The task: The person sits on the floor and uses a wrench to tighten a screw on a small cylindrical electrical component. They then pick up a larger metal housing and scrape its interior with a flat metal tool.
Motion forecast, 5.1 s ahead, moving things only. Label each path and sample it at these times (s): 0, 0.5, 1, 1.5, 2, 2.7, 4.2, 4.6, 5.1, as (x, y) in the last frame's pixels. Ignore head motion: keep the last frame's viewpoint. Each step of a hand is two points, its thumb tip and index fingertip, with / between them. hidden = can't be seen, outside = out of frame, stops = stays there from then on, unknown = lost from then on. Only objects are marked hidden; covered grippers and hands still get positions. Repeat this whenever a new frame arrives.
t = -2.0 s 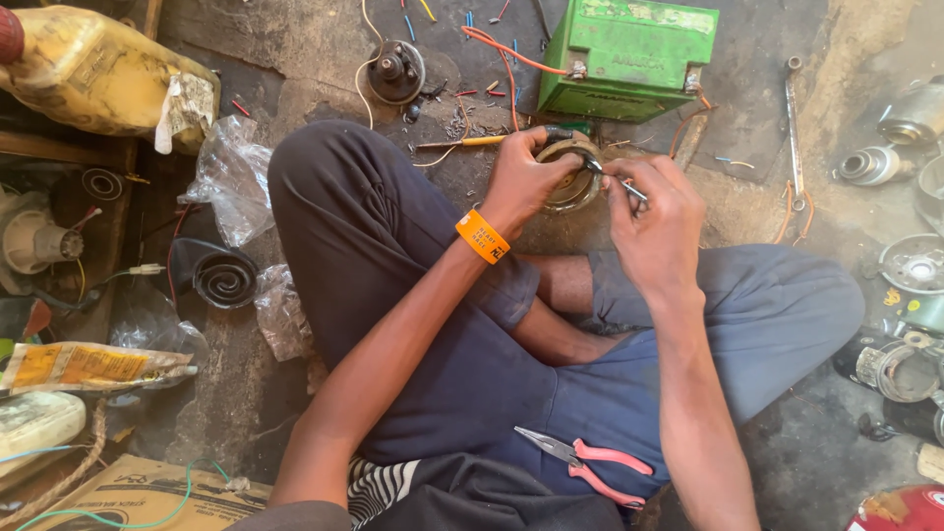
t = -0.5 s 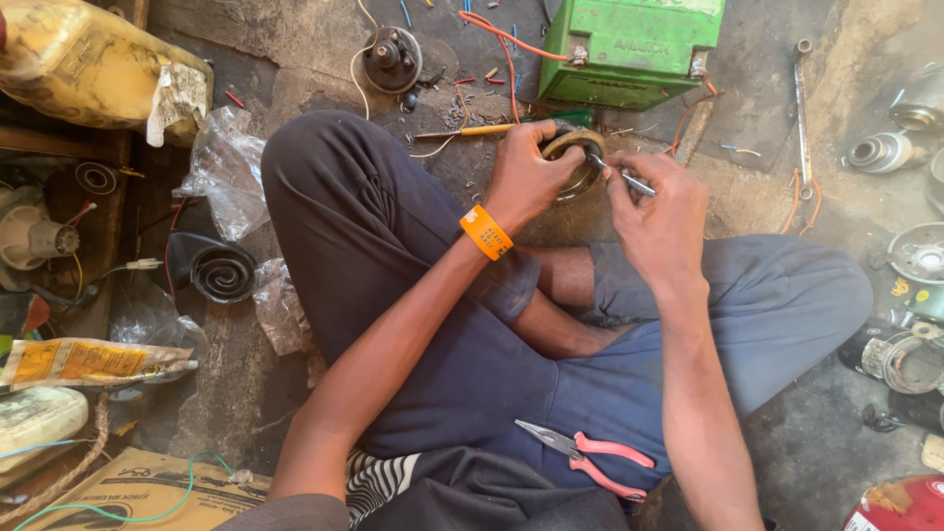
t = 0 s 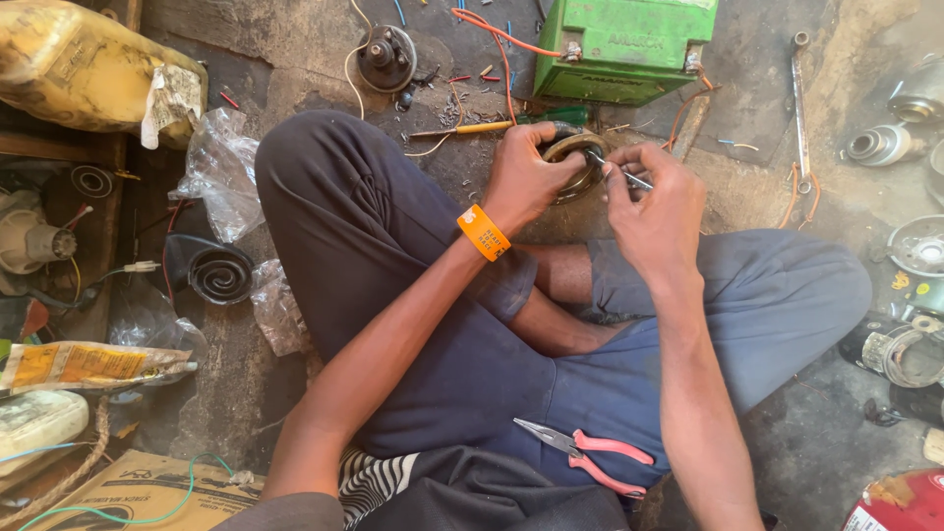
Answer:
small silver open-end wrench: (622, 173) (625, 175) (620, 171) (622, 166) (621, 169) (652, 166) (636, 169) stops
left hand: (582, 156)/(582, 143) (580, 159)/(581, 143) (577, 151)/(573, 138) (572, 139)/(574, 133) (576, 143)/(576, 136) (580, 142)/(577, 135) (574, 139)/(576, 135) (578, 147)/(575, 139) (578, 147)/(574, 141)

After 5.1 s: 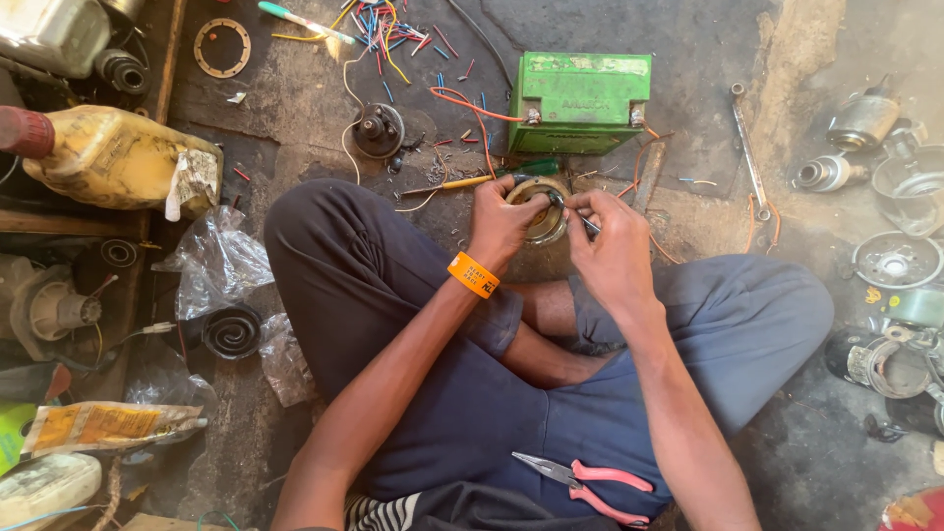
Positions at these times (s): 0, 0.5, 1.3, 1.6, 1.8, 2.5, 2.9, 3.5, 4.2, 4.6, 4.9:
small round brass-coloured electrical component: (540, 209) (538, 211) (532, 212) (532, 205) (533, 202) (463, 151) stops
small silver open-end wrench: (581, 218) (578, 221) (571, 219) (681, 178) (658, 186) (590, 208) stops
flat blue-grey metal blade: (647, 177) (647, 177) (647, 177) (647, 177) (647, 177) (647, 177) (647, 177) (647, 177) (647, 177) (667, 194) (644, 204)
left hand: (547, 197)/(544, 192) (546, 200)/(542, 197) (545, 195)/(544, 186) (533, 191)/(534, 175) (530, 190)/(528, 170) (416, 166)/(384, 151) (365, 241)/(278, 234) (490, 337)/(409, 300) (631, 324)/(658, 284) (631, 327)/(637, 298) (623, 310)/(621, 301)
right hand: (569, 214)/(572, 203) (567, 215)/(571, 206) (566, 218)/(570, 204) (669, 187)/(672, 165) (644, 208)/(651, 182) (782, 332)/(846, 322) (766, 341)/(862, 321) (803, 356)/(827, 336) (769, 385)/(767, 367) (658, 214)/(700, 171) (656, 217)/(683, 181)

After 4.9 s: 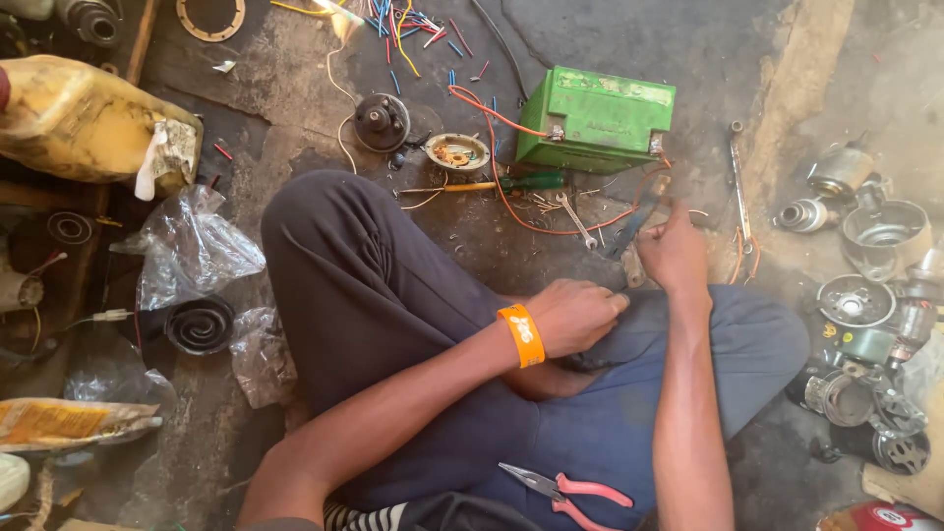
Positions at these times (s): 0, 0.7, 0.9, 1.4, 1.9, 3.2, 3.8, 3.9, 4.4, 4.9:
flat blue-grey metal blade: (637, 218) (676, 213) (661, 208) (660, 206) (657, 209) hidden hidden (623, 236) stops
large grey metal housing: (885, 233) (885, 233) (885, 233) (885, 233) (885, 233) (885, 233) (896, 209) (899, 204) (899, 221) (888, 151)
left hand: (613, 321)/(610, 311) (604, 337)/(618, 299) (602, 335)/(620, 301) (618, 320)/(616, 308) (641, 319)/(659, 306) (580, 353)/(590, 285) (606, 338)/(614, 285) (600, 330)/(616, 269) (600, 343)/(612, 284) (611, 319)/(619, 276)
right hand: (640, 232)/(667, 199) (665, 229)/(693, 196) (660, 225)/(688, 188) (665, 220)/(690, 183) (661, 220)/(686, 182) (614, 251)/(627, 228) (895, 194)/outside (845, 199)/(942, 187) (848, 233)/(920, 234) (918, 191)/outside

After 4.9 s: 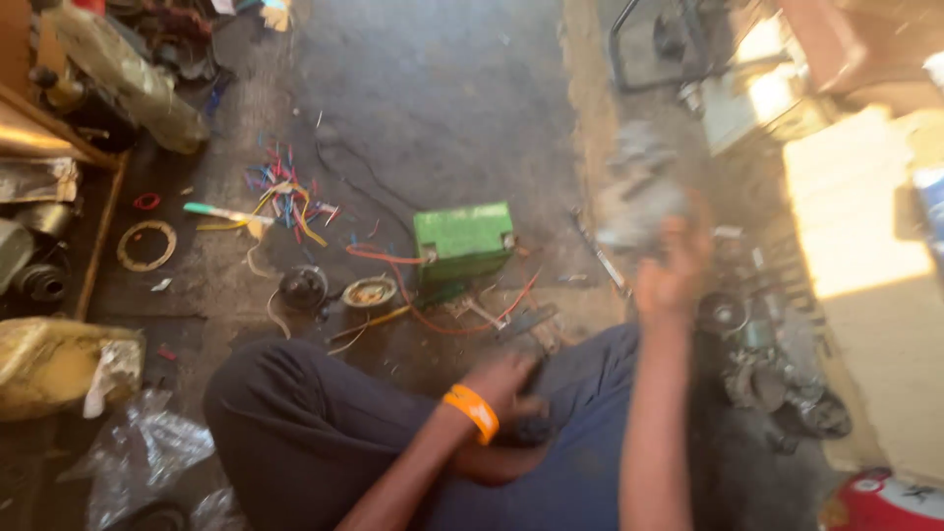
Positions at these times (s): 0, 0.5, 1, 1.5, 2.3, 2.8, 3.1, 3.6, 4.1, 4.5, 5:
flat blue-grey metal blade: (522, 324) (522, 324) (522, 324) (522, 324) (522, 324) (532, 352) (526, 352) (482, 355) (510, 343) (586, 264) (532, 278)
large grey metal housing: (643, 207) (487, 308) (477, 307) (465, 294) (425, 276) (440, 278) (456, 277) (454, 269) (472, 244) stops
left hand: (542, 402)/(536, 361) (463, 330)/(441, 287) (456, 323)/(429, 273) (460, 319)/(405, 266) (404, 294)/(374, 275) (425, 293)/(376, 266) (443, 300)/(399, 284) (445, 291)/(380, 249) (462, 273)/(420, 246) (481, 270)/(435, 229) (488, 279)/(415, 215)
right hand: (674, 224)/(697, 191) (483, 339)/(499, 276) (483, 340)/(486, 273) (488, 326)/(505, 263) (544, 350)/(548, 319) (540, 360)/(534, 342) (529, 359)/(529, 349) (503, 359)/(501, 349) (515, 344)/(515, 339) (599, 277)/(594, 258) (530, 276)/(536, 233)

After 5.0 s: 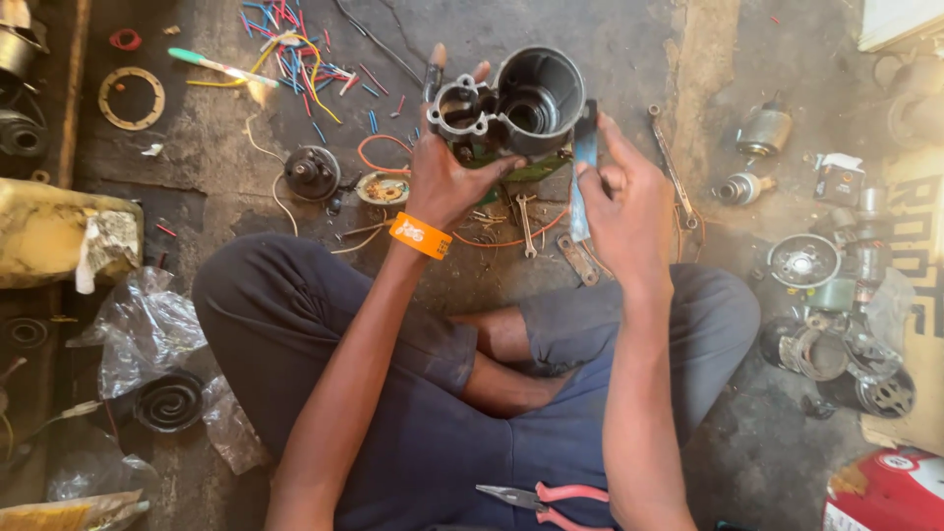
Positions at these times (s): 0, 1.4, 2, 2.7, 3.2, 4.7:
large grey metal housing: (518, 102) (531, 94) (535, 88) (533, 90) (534, 100) (529, 105)
left hand: (527, 165)/(440, 58) (514, 134)/(446, 31) (516, 131)/(460, 34) (515, 129)/(467, 29) (516, 136)/(472, 38) (509, 138)/(481, 68)
right hand: (583, 168)/(603, 109) (598, 162)/(617, 108) (585, 158)/(610, 102) (588, 160)/(611, 107) (593, 147)/(614, 92) (587, 137)/(610, 81)

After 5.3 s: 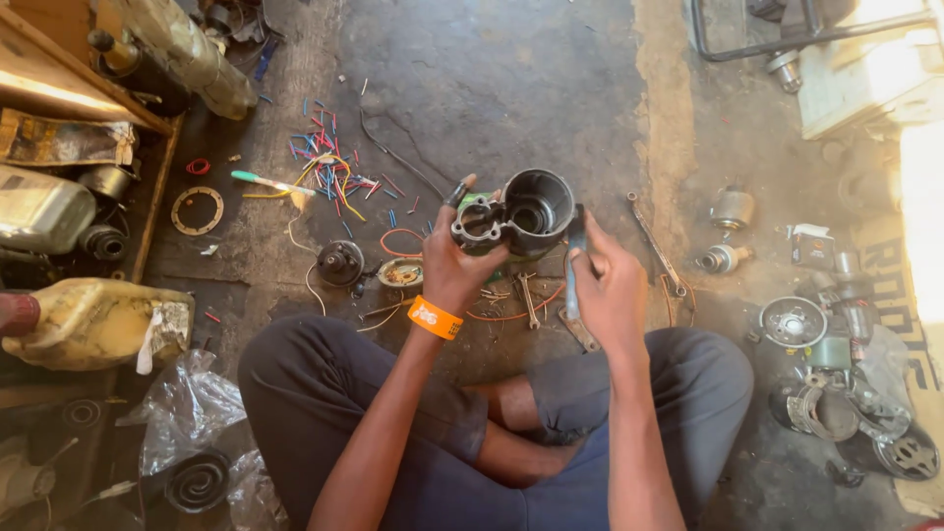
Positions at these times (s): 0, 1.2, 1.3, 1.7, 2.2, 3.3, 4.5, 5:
flat blue-grey metal blade: (574, 265) (611, 265) (614, 261) (619, 286) (593, 276) (584, 259) (577, 262) (574, 253)
large grey metal housing: (522, 212) (511, 207) (517, 207) (541, 196) (549, 218) (546, 217) (549, 222) (542, 215)
left hand: (507, 238)/(471, 169) (504, 238)/(442, 165) (521, 239)/(450, 147) (560, 243)/(527, 149) (562, 247)/(538, 158) (560, 249)/(535, 163) stops
right hand: (574, 233)/(587, 192) (614, 253)/(622, 224) (613, 253)/(622, 221) (602, 250)/(609, 218) (585, 253)/(596, 212) (577, 261)/(583, 219) (575, 249)/(591, 211) (574, 248)/(591, 209)

